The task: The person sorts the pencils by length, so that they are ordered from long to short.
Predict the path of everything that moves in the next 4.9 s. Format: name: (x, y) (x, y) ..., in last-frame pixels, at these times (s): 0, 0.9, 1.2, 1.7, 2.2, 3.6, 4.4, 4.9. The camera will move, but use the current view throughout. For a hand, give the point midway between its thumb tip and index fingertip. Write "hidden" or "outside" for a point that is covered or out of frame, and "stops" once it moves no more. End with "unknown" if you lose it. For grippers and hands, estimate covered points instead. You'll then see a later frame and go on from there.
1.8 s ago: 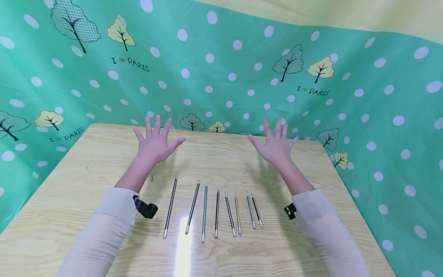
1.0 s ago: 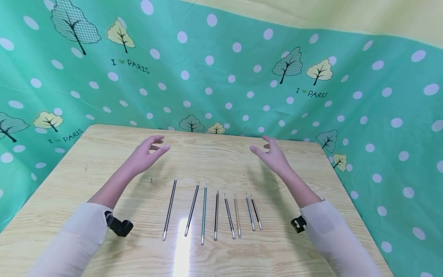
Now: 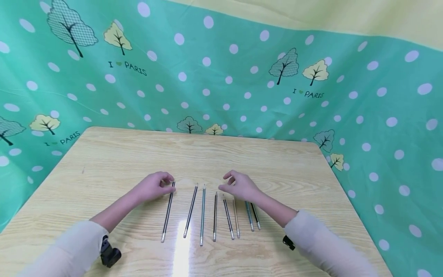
dark blue striped pencil: (168, 212) (167, 210) (168, 210) (163, 207) (162, 201) (166, 194) (185, 192) (191, 190)
teal pencil: (203, 215) (202, 215) (202, 215) (209, 212) (210, 212) (207, 203) (209, 194) (209, 191)
left hand: (170, 186) (170, 188) (171, 187) (171, 186) (168, 179) (169, 170) (185, 167) (190, 165)
right hand: (219, 183) (199, 195) (199, 194) (201, 193) (202, 193) (199, 186) (203, 173) (204, 172)

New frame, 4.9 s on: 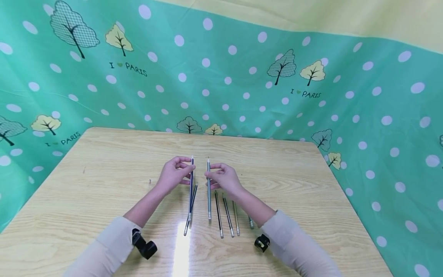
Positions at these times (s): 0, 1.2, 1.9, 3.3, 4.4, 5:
dark blue striped pencil: (191, 189) (196, 185) (188, 173) (180, 171) stops
teal pencil: (209, 189) (208, 186) (210, 185) (214, 186) (214, 181) (208, 176)
left hand: (190, 164) (193, 161) (186, 151) (180, 152) stops
right hand: (204, 171) (203, 168) (204, 168) (209, 167) (210, 165) (205, 159)

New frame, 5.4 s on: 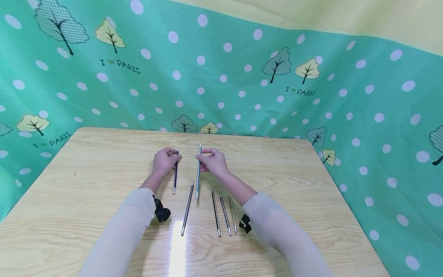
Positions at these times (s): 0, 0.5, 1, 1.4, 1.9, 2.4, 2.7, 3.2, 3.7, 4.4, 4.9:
teal pencil: (199, 171) (193, 167) (188, 170) stops
right hand: (195, 154) (190, 151) (185, 154) (185, 154) (184, 156) (185, 157) (184, 156) (182, 156) (182, 157) stops

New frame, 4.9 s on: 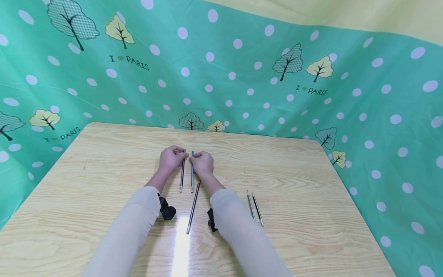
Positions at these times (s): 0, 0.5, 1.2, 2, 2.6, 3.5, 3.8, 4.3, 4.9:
left hand: (182, 152) (182, 152) (181, 152) (182, 152) (186, 154) (194, 162) (196, 166) (195, 174) (192, 191)
right hand: (187, 157) (188, 158) (189, 153) (197, 153) (199, 155) (201, 164) (205, 167) (210, 179) (216, 192)

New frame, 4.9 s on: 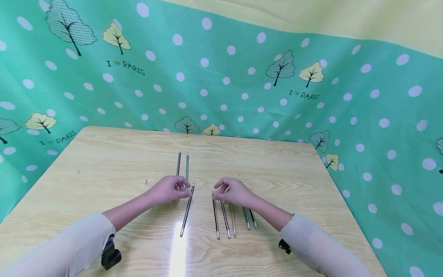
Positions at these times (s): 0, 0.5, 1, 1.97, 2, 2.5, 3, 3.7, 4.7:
dark blue striped pencil: (188, 210) (188, 210) (188, 210) (188, 209) (188, 209) (186, 208) (186, 209) (188, 207) (190, 198)
black striped pencil: (215, 215) (215, 215) (216, 215) (213, 215) (213, 215) (215, 214) (216, 212) (219, 207) (220, 196)
left hand: (186, 193) (186, 205) (187, 207) (187, 205) (186, 205) (186, 206) (186, 206) (188, 203) (189, 191)
right hand: (211, 194) (211, 199) (210, 203) (204, 203) (204, 203) (204, 203) (206, 203) (209, 200) (213, 187)

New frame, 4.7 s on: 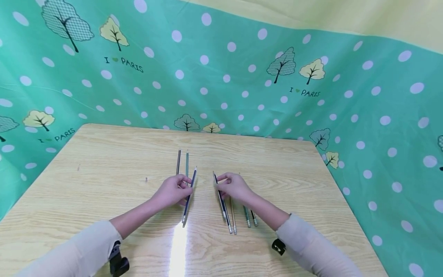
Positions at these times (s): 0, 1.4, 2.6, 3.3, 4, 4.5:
dark blue striped pencil: (190, 196) (202, 188) (200, 184) (199, 176) (199, 171) (200, 169)
black striped pencil: (219, 195) (212, 191) (212, 189) (213, 189) (214, 186) (214, 186)
left hand: (189, 189) (199, 180) (197, 176) (196, 169) (195, 164) (197, 162)
right hand: (213, 185) (208, 179) (208, 177) (208, 176) stops

